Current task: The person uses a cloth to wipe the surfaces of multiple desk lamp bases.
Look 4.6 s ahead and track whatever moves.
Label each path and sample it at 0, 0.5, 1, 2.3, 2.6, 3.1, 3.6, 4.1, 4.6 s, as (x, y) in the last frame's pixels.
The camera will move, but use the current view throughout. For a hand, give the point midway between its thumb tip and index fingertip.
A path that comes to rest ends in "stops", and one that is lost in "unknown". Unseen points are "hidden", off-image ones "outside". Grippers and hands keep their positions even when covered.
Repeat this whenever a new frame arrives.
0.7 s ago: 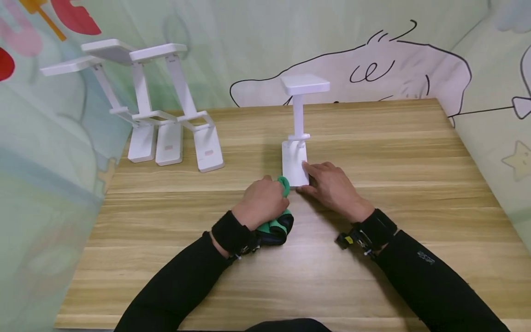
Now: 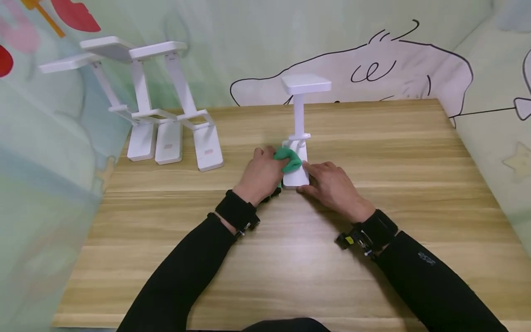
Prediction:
green and black cloth: (286, 164) (285, 187) (294, 194) (276, 178) (274, 185) (273, 185) (271, 182) stops
white folding desk lamp: (300, 135) (300, 135) (300, 135) (301, 134) (298, 134) (298, 135) (297, 134) (309, 128) (350, 112)
left hand: (290, 166) (292, 194) (296, 196) (281, 175) (279, 181) (279, 181) (277, 176) (278, 171) (277, 170)
right hand: (305, 176) (309, 176) (310, 176) (310, 176) (309, 176) (304, 177) (299, 180) (309, 171) (342, 155)

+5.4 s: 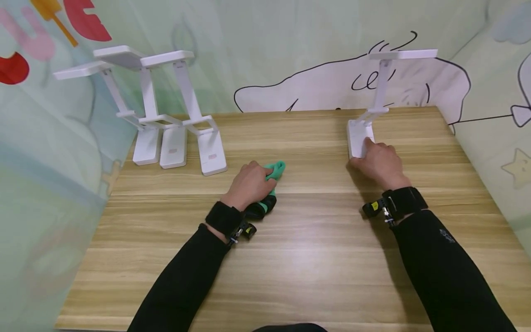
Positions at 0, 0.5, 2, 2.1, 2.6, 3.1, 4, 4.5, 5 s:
green and black cloth: (270, 187) (270, 187) (279, 175) (283, 174) (293, 174) (299, 171) (313, 168) stops
left hand: (279, 174) (279, 175) (279, 153) (283, 153) (295, 157) (291, 153) (227, 147) (227, 150) (228, 152)
right hand: (364, 151) (365, 150) (348, 143) (334, 145) (302, 158) (305, 159) (321, 158) stops

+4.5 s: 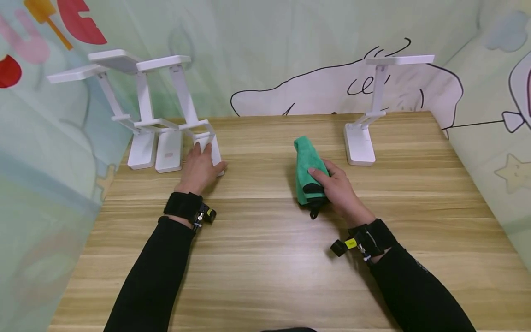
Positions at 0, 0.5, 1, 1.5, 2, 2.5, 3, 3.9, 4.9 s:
green and black cloth: (309, 172) (309, 172) (310, 173) (311, 172) (314, 172) (317, 170) (323, 168) (324, 172) (296, 174)
white folding desk lamp: (192, 124) (193, 124) (197, 125) (213, 128) (237, 133) (255, 137) (277, 144) (290, 146) (291, 147)
left hand: (224, 153) (224, 155) (227, 157) (241, 161) (259, 166) (276, 172) (292, 182) (277, 154) (281, 156)
right hand: (316, 164) (315, 164) (316, 164) (318, 163) (320, 162) (324, 161) (329, 162) (330, 160) (301, 170)

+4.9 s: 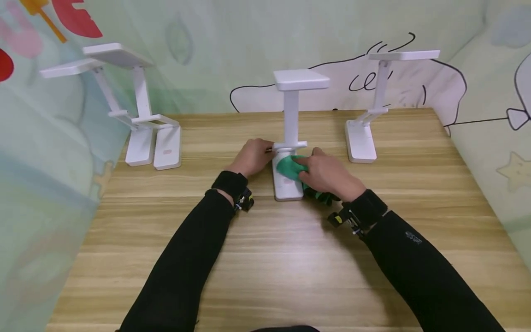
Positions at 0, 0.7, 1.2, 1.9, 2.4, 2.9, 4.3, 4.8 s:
green and black cloth: (297, 172) (284, 167) (288, 165) (311, 165) (302, 170) (291, 162) (302, 166) (301, 179)
right hand: (302, 168) (294, 165) (300, 160) (321, 156) (313, 172) (303, 161) (313, 166) (307, 173)

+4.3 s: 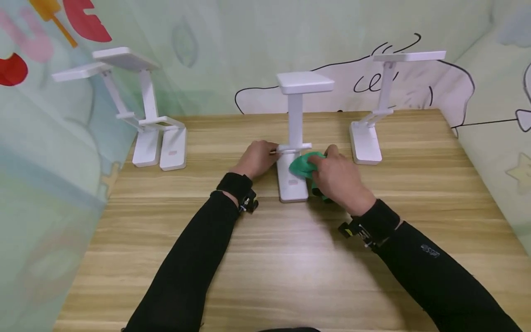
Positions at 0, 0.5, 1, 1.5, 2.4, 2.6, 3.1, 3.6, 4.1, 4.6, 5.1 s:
green and black cloth: (306, 167) (305, 180) (309, 174) (309, 176) (310, 175) (305, 172) (318, 203) (312, 175) (317, 213) (302, 162) (307, 199)
right hand: (317, 167) (311, 175) (319, 159) (315, 167) (316, 165) (310, 163) (321, 195) (319, 172) (320, 214) (309, 159) (311, 198)

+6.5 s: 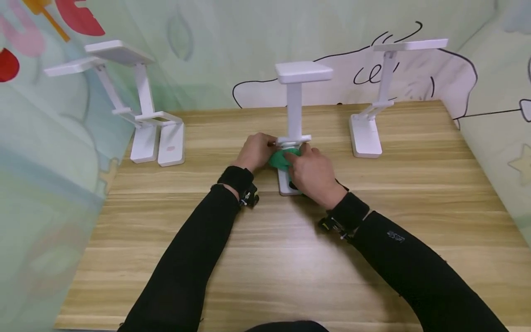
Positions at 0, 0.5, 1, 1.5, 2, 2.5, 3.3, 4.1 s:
green and black cloth: (283, 160) (286, 193) (286, 186) (323, 184) (284, 190) (307, 189) (303, 190) (305, 185)
right hand: (294, 160) (294, 192) (299, 185) (328, 184) (295, 192) (316, 187) (310, 187) (309, 171)

